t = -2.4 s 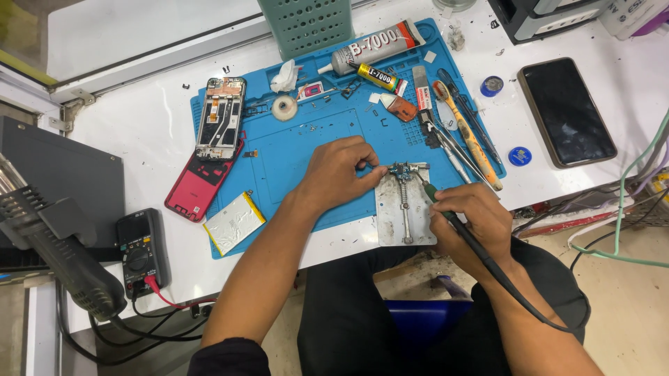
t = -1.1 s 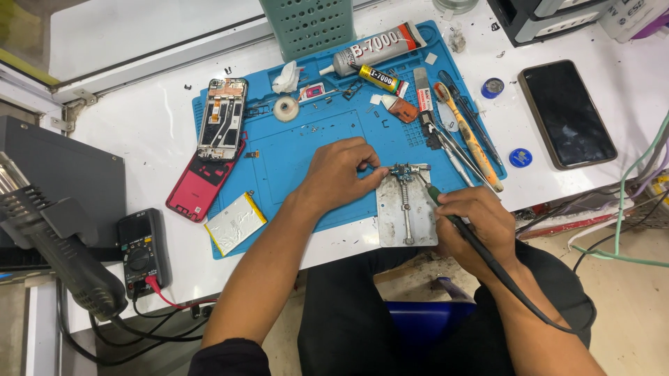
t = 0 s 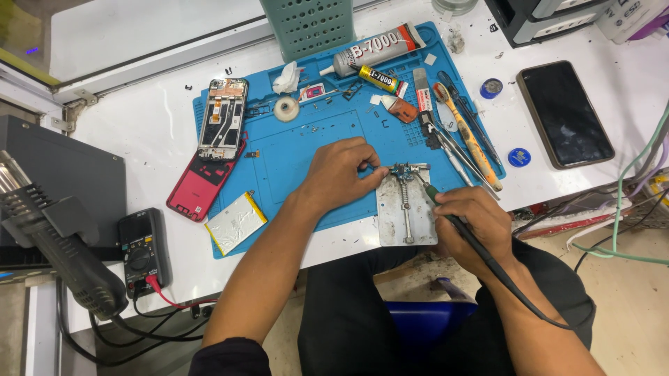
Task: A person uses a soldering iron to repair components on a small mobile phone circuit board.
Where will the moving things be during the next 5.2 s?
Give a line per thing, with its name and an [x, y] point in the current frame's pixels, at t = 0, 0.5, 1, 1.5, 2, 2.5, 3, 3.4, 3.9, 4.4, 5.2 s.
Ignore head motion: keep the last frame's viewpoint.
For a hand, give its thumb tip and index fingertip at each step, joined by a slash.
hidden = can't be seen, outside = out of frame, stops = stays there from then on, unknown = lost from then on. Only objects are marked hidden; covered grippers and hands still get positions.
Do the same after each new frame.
black and green soldering iron: [459, 225] [458, 225] [459, 225] [458, 226] [461, 226] [463, 223] [469, 219] [477, 213] [481, 206] [484, 196] [484, 194]
right hand: [439, 206]/[432, 210] [437, 206]/[430, 212] [438, 207]/[433, 213] [436, 207]/[431, 210] [437, 208]/[434, 209] [439, 205]/[436, 206] [441, 201]/[444, 201] [444, 197]/[448, 196] [448, 193]/[453, 189] [451, 191]/[466, 184] [453, 190]/[472, 186]

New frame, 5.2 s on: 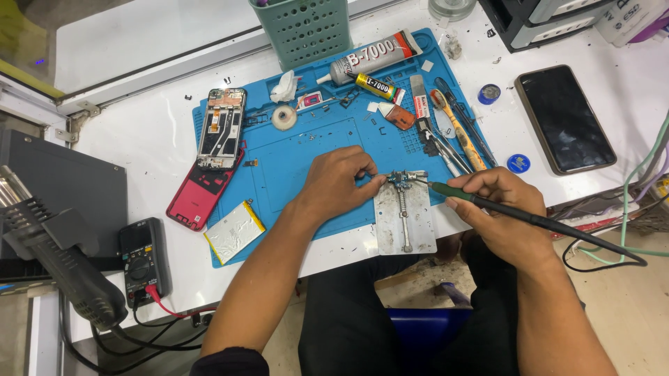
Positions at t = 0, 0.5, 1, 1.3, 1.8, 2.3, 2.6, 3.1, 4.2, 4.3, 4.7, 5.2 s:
black and green soldering iron: [482, 203] [483, 204] [480, 206] [480, 208] [479, 212] stops

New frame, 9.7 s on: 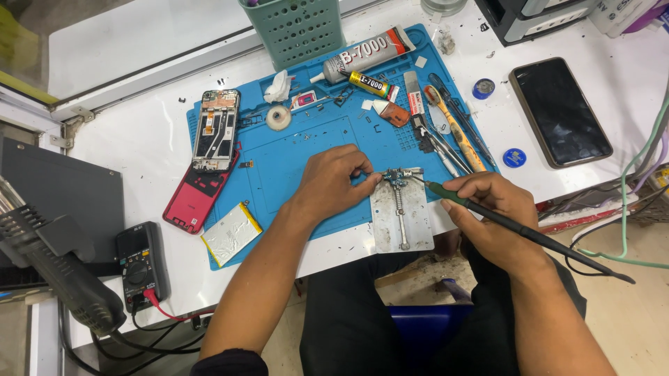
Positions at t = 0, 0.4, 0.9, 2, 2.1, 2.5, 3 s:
black and green soldering iron: [478, 209] [480, 201] [483, 194] [481, 197] stops

